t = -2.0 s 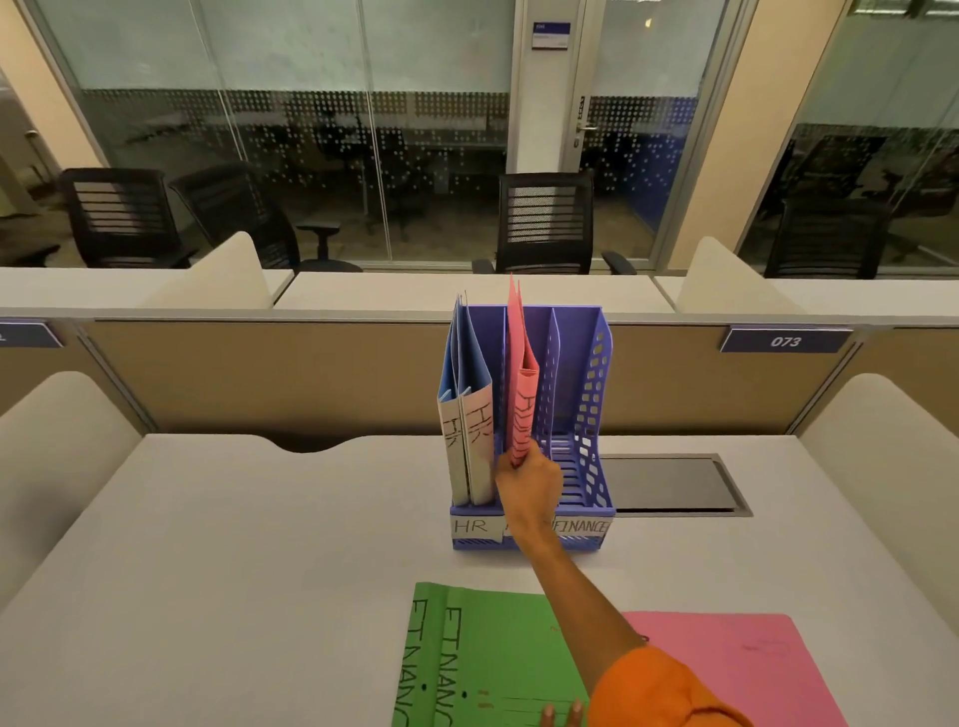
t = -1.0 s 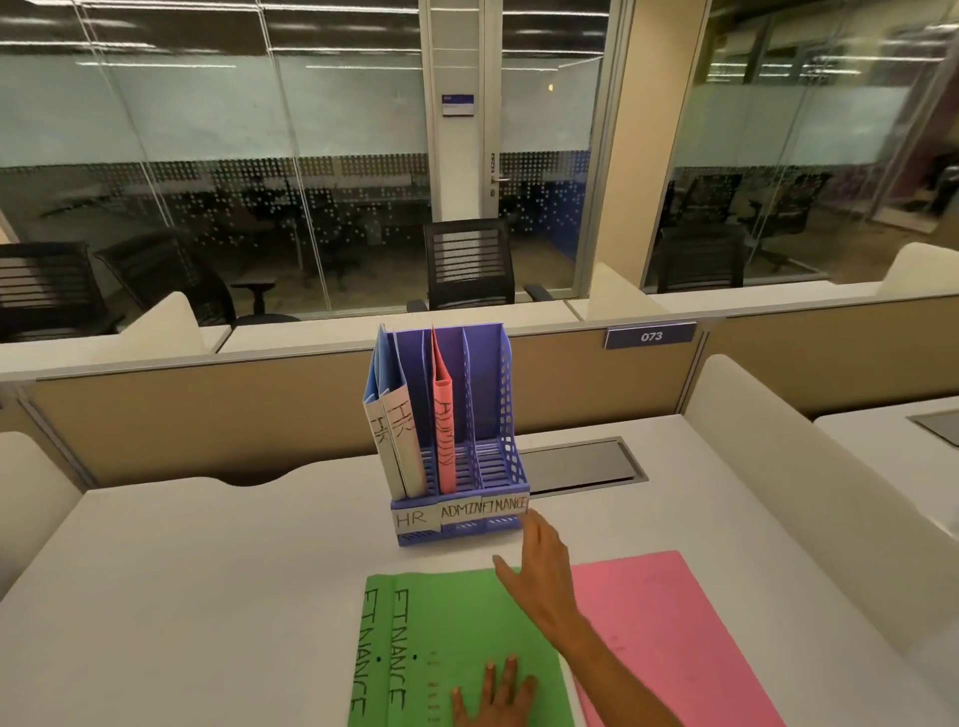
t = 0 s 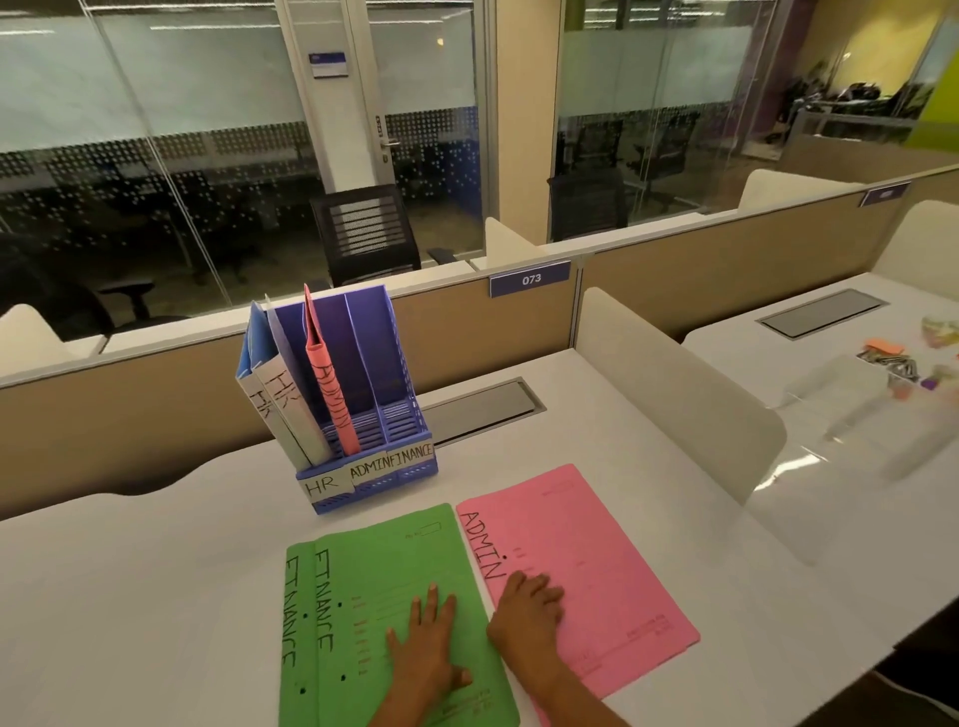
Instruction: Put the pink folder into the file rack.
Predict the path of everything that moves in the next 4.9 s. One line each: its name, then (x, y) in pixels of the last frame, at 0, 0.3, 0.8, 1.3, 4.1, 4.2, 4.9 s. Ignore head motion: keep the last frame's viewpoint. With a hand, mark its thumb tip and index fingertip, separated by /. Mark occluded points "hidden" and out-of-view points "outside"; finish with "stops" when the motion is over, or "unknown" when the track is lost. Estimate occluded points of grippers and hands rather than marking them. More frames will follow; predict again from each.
pink ADMIN folder: (580, 582) (580, 579) (578, 589) (560, 535) hidden hidden hidden
left hand: (470, 678)/(446, 590) (467, 677)/(447, 594) (499, 572)/(499, 585) (510, 540)/(508, 529) unknown
right hand: (509, 605)/(531, 570) (506, 609)/(501, 583) (521, 626)/(524, 614) (521, 615)/(543, 559) unknown

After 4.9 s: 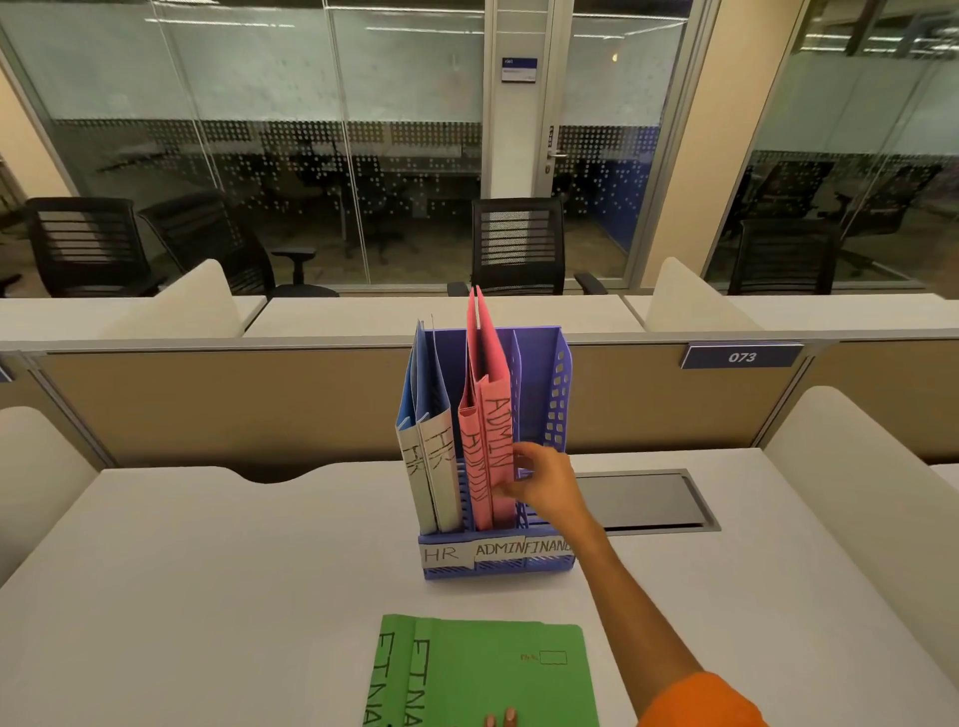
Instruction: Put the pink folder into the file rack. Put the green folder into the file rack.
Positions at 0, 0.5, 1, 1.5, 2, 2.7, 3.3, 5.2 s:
green FINANCE folder: (499, 682) (499, 682) (499, 682) (499, 682) outside (570, 704) (641, 656) hidden

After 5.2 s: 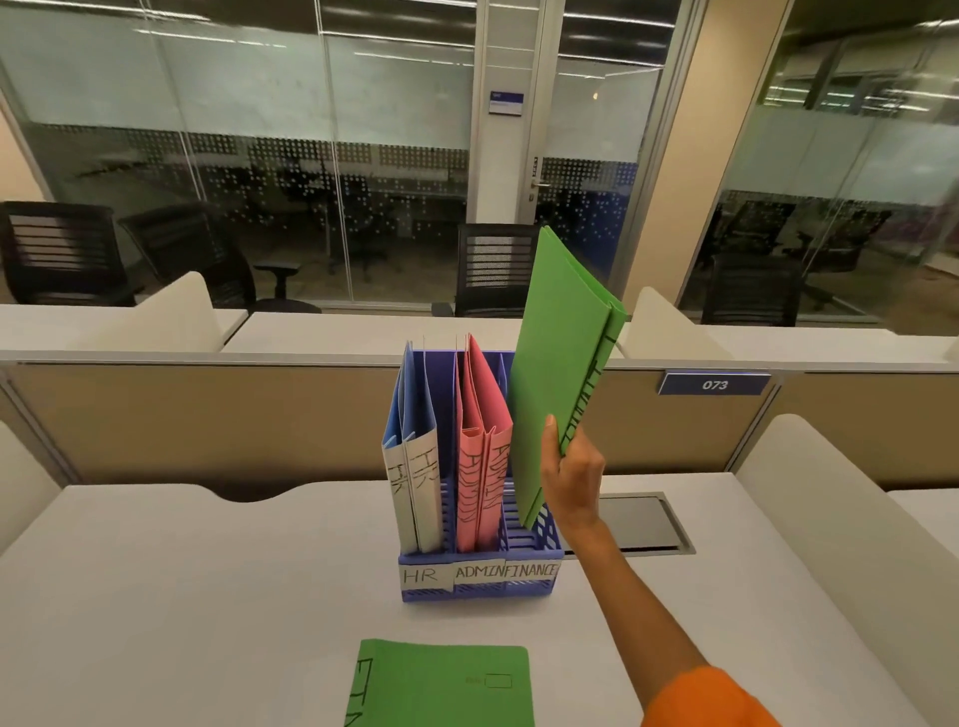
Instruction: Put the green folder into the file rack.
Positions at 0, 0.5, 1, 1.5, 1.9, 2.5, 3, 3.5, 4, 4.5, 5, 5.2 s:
green FINANCE folder: hidden hidden hidden (549, 450) (549, 450) (549, 450) (549, 450) (549, 450) (549, 450) (549, 450) (541, 414) (518, 420)
green FINANCE folder: (445, 690) (445, 690) (445, 690) (445, 690) (445, 690) (445, 690) (455, 718) (542, 612) (654, 618) (650, 561) (638, 504) (623, 449)

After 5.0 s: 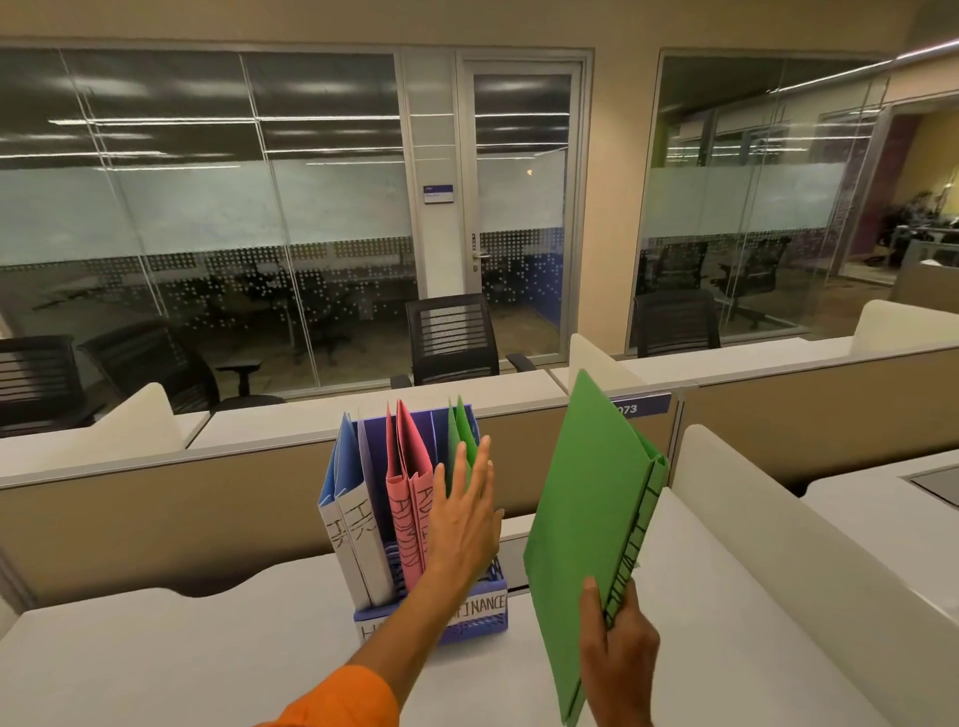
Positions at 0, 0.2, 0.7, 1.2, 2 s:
green FINANCE folder: (463, 457) (445, 466) (438, 459) (437, 451) (448, 466)
green FINANCE folder: (592, 532) (569, 482) (489, 433) (472, 470) (475, 490)
left hand: (499, 514)/(484, 459) (469, 512)/(460, 463) (440, 520)/(446, 458) (443, 521)/(447, 465) (457, 518)/(451, 476)
right hand: (587, 588)/(593, 568) (560, 532)/(557, 525) (482, 462)/(481, 451) (451, 502)/(464, 484) (446, 548)/(474, 519)

